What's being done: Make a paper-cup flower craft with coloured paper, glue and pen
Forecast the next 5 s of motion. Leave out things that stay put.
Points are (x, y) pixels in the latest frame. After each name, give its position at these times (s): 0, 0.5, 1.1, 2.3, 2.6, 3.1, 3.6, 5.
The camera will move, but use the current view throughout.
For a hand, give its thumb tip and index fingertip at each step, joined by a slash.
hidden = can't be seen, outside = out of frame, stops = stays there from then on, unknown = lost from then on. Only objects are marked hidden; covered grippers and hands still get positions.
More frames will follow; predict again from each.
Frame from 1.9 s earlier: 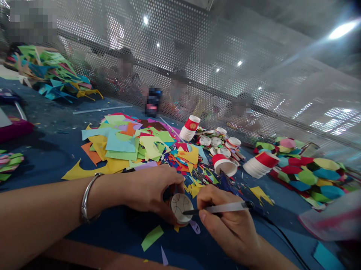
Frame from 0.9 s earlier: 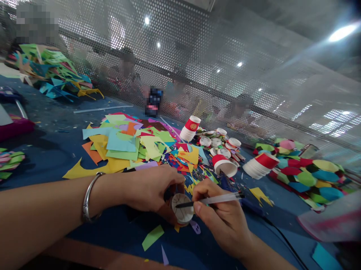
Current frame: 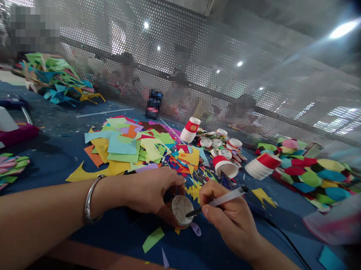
translucent pen with black tip: (218, 202) (217, 203) (217, 203) (216, 204) (217, 203) (221, 206) (231, 207) (219, 198)

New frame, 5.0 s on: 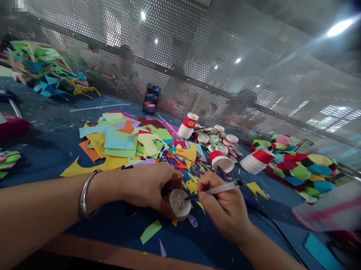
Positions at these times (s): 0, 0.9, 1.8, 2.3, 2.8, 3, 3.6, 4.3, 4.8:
translucent pen with black tip: (215, 191) (207, 196) (213, 195) (225, 194) (223, 194) (220, 196) (213, 205) (205, 183) (199, 185)
right hand: (201, 191)/(201, 199) (194, 195)/(191, 202) (200, 198)/(199, 206) (210, 192)/(209, 200) (208, 193)/(209, 202) (205, 194)/(204, 200) (195, 198)/(193, 203) (195, 190)/(199, 199) (189, 192)/(191, 196)

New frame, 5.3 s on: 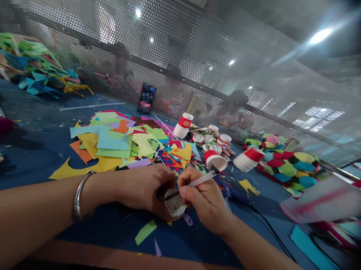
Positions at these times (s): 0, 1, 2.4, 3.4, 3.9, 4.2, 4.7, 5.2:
white paper cup base with drawn lines: (175, 203) (176, 203) (185, 166) (183, 170) (185, 166) (185, 175) (186, 172) (185, 160)
translucent pen with black tip: (193, 184) (208, 185) (219, 178) stops
right hand: (182, 188)/(182, 195) (196, 190)/(198, 199) (194, 165)/(198, 159) (201, 163)/(203, 160) stops

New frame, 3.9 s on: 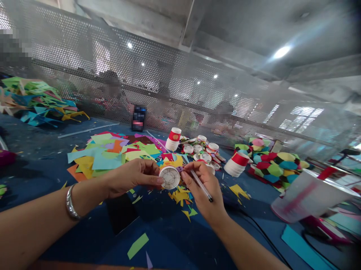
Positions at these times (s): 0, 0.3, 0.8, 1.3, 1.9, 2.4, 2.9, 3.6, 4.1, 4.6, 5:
white paper cup base with drawn lines: (170, 178) (170, 185) (171, 183) (170, 172) (170, 170) (171, 173) (170, 175) (173, 172) (174, 172) (170, 173) (167, 167)
left hand: (167, 183)/(161, 180) (168, 190)/(163, 186) (169, 187)/(164, 186) (167, 179)/(164, 176) (168, 180)/(168, 175) (167, 171)/(165, 175) (164, 162)/(160, 170) (137, 135)/(135, 144) unknown

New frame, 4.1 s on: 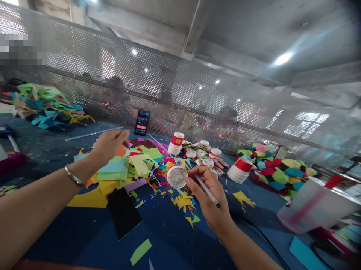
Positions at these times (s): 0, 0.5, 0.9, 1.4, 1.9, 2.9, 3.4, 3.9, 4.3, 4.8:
white paper cup base with drawn lines: (177, 177) (174, 178) (170, 172) (171, 175) (171, 173) (189, 161) (194, 155) (175, 162) (173, 162) (167, 153)
translucent pen with black tip: (206, 190) (202, 191) (205, 190) (204, 190) (206, 191) (214, 171) (212, 162) (201, 174) (199, 176) (192, 184)
right hand: (188, 177)/(190, 175) (183, 179)/(187, 175) (185, 177)/(189, 175) (186, 179)/(188, 175) (188, 176)/(190, 175) (197, 161)/(200, 161) (200, 155)/(204, 155) (184, 164)/(188, 163) (185, 167)/(187, 164) (184, 177)/(179, 173)

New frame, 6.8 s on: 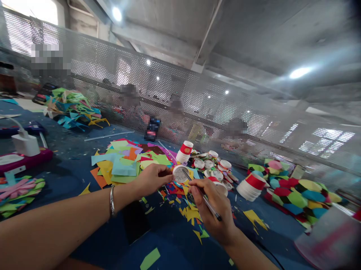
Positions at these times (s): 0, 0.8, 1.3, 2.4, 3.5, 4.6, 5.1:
white paper cup base with drawn lines: (180, 174) (180, 170) (179, 170) (180, 173) (177, 164) (185, 180) (184, 178)
translucent pen with black tip: (203, 196) (197, 199) (197, 198) (201, 195) (209, 194) (210, 187) (214, 187)
left hand: (176, 178)/(173, 181) (176, 175)/(172, 178) (175, 175)/(172, 178) (176, 178)/(174, 180) (174, 168)/(170, 173) (181, 183)/(177, 187) (180, 180)/(176, 184)
right hand: (194, 191)/(188, 186) (190, 194)/(184, 191) (190, 194)/(184, 191) (193, 192)/(188, 187) (197, 184)/(193, 182) (196, 179)/(194, 183) (199, 177)/(197, 182)

